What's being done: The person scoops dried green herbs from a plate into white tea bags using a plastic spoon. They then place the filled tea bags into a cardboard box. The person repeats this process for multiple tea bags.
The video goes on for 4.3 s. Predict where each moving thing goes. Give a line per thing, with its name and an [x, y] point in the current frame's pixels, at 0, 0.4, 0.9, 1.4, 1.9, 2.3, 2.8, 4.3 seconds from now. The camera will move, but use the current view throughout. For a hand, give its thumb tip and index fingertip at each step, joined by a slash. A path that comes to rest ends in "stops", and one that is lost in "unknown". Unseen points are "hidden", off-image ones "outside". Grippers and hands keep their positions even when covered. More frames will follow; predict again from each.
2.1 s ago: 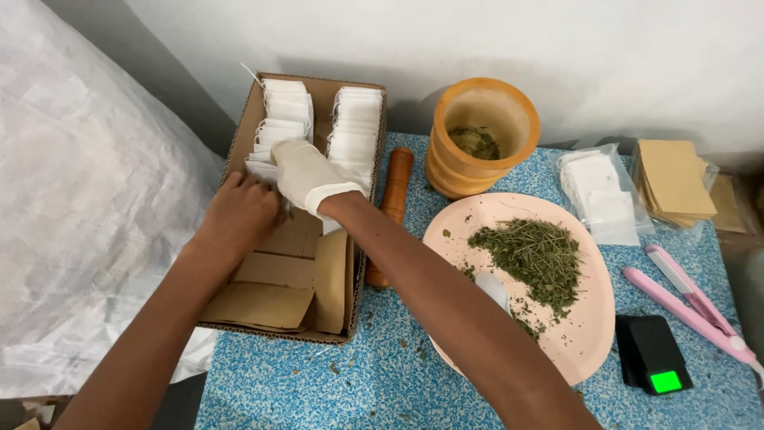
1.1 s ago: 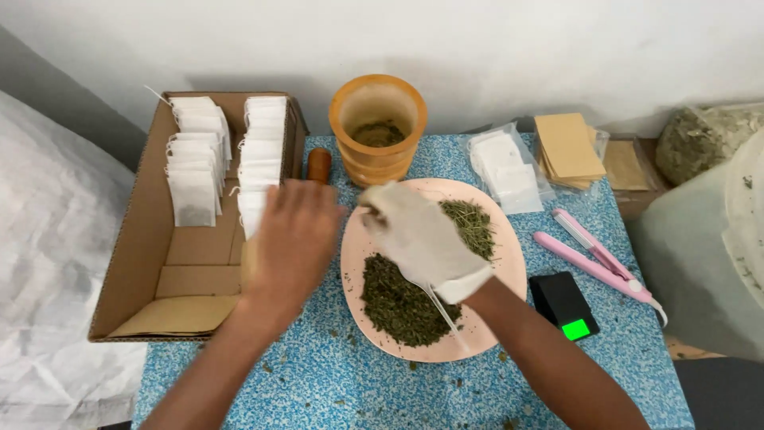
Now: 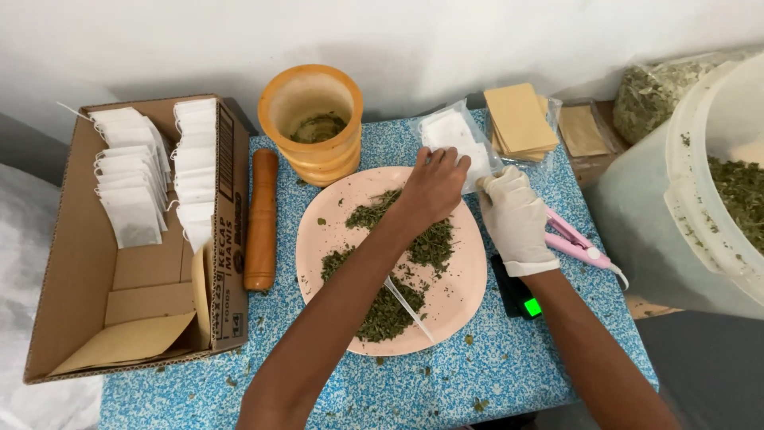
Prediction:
white drawstring tea bag: [477, 167] [491, 183] [452, 217] [396, 235] [399, 216] [406, 222] [406, 225] [392, 235]
left hand: [453, 175]/[461, 169] [459, 176]/[463, 169] [427, 220]/[432, 218] [387, 235]/[382, 244] [385, 244]/[386, 226] [401, 253]/[394, 237] [394, 251]/[395, 243] [394, 250]/[398, 251]
right hand: [488, 183]/[492, 188] [510, 200]/[508, 201] [471, 207]/[475, 196] [381, 272]/[396, 242] [410, 243]/[427, 215] [420, 242]/[427, 214] [421, 236]/[423, 223] [409, 263]/[396, 248]

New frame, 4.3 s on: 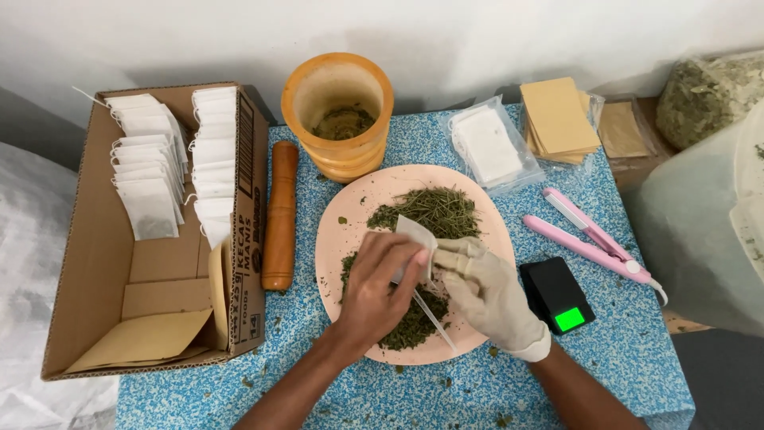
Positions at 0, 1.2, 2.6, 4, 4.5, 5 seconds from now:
white drawstring tea bag: [417, 236] [431, 240] [429, 243] [426, 250] [428, 261] [429, 260]
left hand: [423, 256]/[427, 258] [413, 244]/[404, 237] [407, 240]/[410, 219] [422, 256]/[429, 231] [445, 292]/[440, 231] [445, 291]/[437, 238]
right hand: [437, 269]/[423, 252] [445, 246]/[445, 244] [459, 247]/[452, 262] [432, 258]/[445, 287] [434, 270]/[438, 288] [441, 268]/[441, 284]

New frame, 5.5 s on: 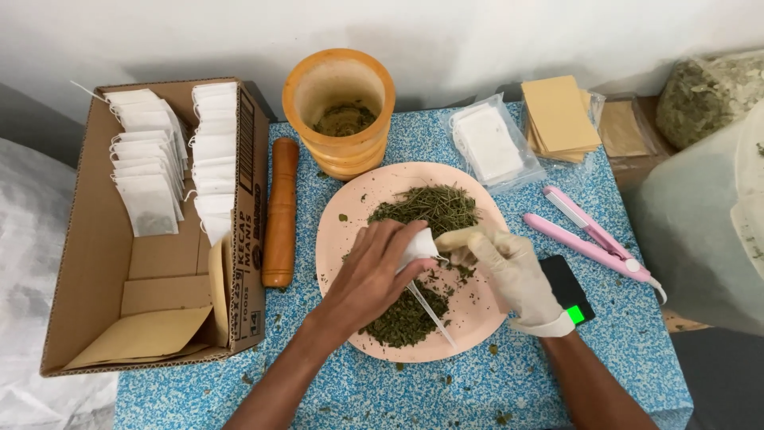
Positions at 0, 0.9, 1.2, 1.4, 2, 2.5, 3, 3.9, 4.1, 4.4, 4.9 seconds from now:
white drawstring tea bag: [419, 247] [376, 246] [372, 247] [371, 247] [380, 252] [387, 261] [396, 269] [405, 274] [402, 272] [397, 269] [394, 264]
white plastic spoon: [425, 305] [427, 276] [431, 264] [443, 243] [457, 264] [469, 256] [477, 246] [434, 250] [429, 247] [439, 259] [461, 249]
left hand: [427, 270]/[425, 227] [387, 260]/[380, 220] [383, 260]/[377, 220] [388, 261]/[371, 216] [394, 267]/[388, 230] [404, 287]/[392, 231] [410, 294]/[404, 240] [420, 298]/[413, 242] [417, 293]/[408, 239] [416, 292]/[402, 231] [412, 287]/[399, 229]
right hand: [468, 229]/[441, 242] [444, 304]/[425, 295] [465, 286]/[431, 267] [465, 258]/[451, 245] [471, 227]/[454, 254] [499, 214]/[478, 239] [524, 210]/[493, 231] [448, 221]/[427, 240] [454, 214]/[433, 235] [483, 238]/[461, 251] [516, 215]/[485, 239]

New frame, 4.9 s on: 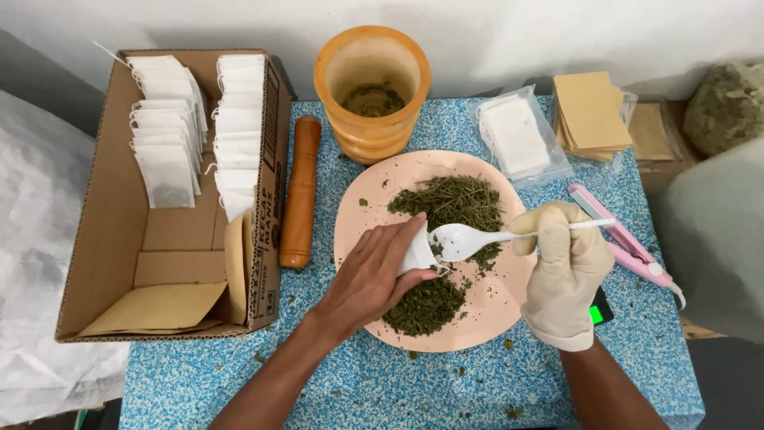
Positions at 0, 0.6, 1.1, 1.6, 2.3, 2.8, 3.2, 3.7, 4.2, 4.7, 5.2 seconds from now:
white plastic spoon: [504, 236] [525, 233] [506, 234] [510, 233] [501, 232] [468, 244] [463, 245] [475, 239] [500, 216] [490, 223] [463, 238]
left hand: [434, 275]/[424, 215] [433, 272]/[427, 218] [434, 276]/[427, 220] [433, 274]/[426, 219] [431, 277]/[420, 211] [425, 269]/[413, 205] [423, 270]/[417, 213] [427, 272]/[416, 213] [432, 277]/[429, 222] [431, 268]/[421, 211] [432, 274]/[425, 220]
right hand: [550, 208]/[515, 231] [582, 201]/[546, 220] [549, 206]/[513, 225] [558, 194]/[528, 216] [557, 207]/[512, 223] [483, 203]/[467, 231] [476, 208]/[462, 239] [500, 196]/[479, 227] [545, 177]/[512, 199] [528, 197]/[497, 214] [489, 215]/[456, 231]

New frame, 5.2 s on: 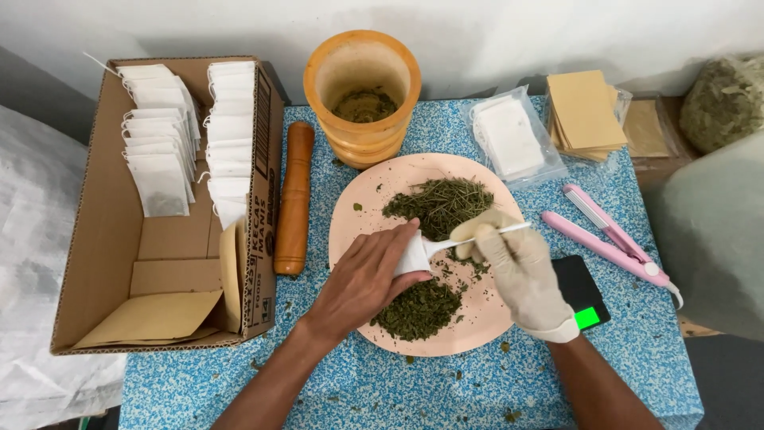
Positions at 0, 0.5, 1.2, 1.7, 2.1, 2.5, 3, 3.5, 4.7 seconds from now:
white plastic spoon: [457, 242] [455, 266] [450, 236] [455, 241] [472, 235] [500, 220] [459, 247] [458, 277] [471, 242]
left hand: [427, 278]/[419, 225] [420, 270]/[408, 215] [414, 264]/[407, 214] [415, 266]/[407, 216] [416, 270]/[408, 217] [421, 277]/[414, 223] [427, 284]/[421, 228] [424, 279]/[412, 225] [423, 279]/[411, 224]
right hand: [482, 219]/[450, 235] [488, 302]/[462, 272] [468, 208]/[450, 229] [473, 209]/[456, 232] [503, 192]/[478, 220] [552, 177]/[515, 203] [489, 225]/[455, 249] [485, 308]/[464, 281] [527, 217]/[486, 230]

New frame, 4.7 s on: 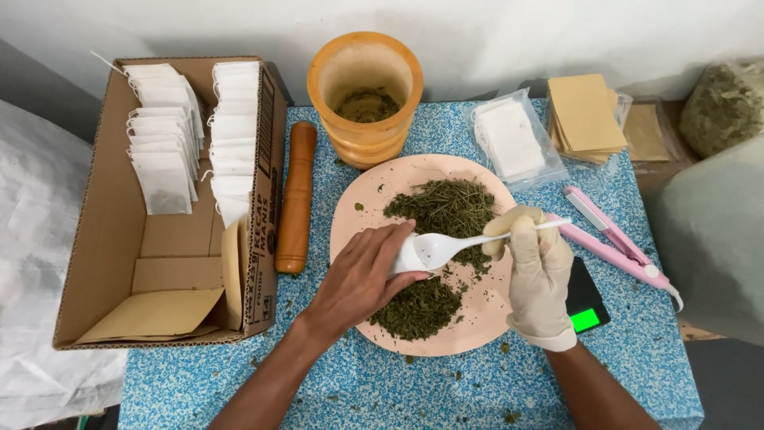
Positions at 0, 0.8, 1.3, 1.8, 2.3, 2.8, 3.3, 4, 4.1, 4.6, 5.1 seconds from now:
white drawstring tea bag: [406, 256] [410, 256] [399, 244] [382, 232] [383, 233] [386, 235] [387, 233] [393, 236] [394, 238] [404, 247] [408, 249]
white plastic spoon: [473, 241] [460, 269] [497, 233] [450, 227] [440, 231] [441, 241] [448, 238] [462, 232] [468, 230] [484, 222] [460, 245]
left hand: [424, 278]/[413, 223] [423, 279]/[412, 223] [417, 265]/[406, 210] [398, 251]/[390, 200] [404, 252]/[388, 200] [404, 253]/[390, 206] [402, 251]/[391, 205] [405, 257]/[394, 206] [408, 260]/[397, 208] [420, 270]/[409, 216] [423, 273]/[407, 220]
right hand: [528, 216]/[488, 230] [495, 286]/[472, 270] [545, 225]/[512, 235] [476, 215]/[460, 226] [460, 211]/[440, 217] [458, 212]/[441, 233] [465, 215]/[448, 227] [491, 203]/[466, 220] [497, 200]/[474, 219] [529, 192]/[503, 207] [485, 237]/[461, 237]

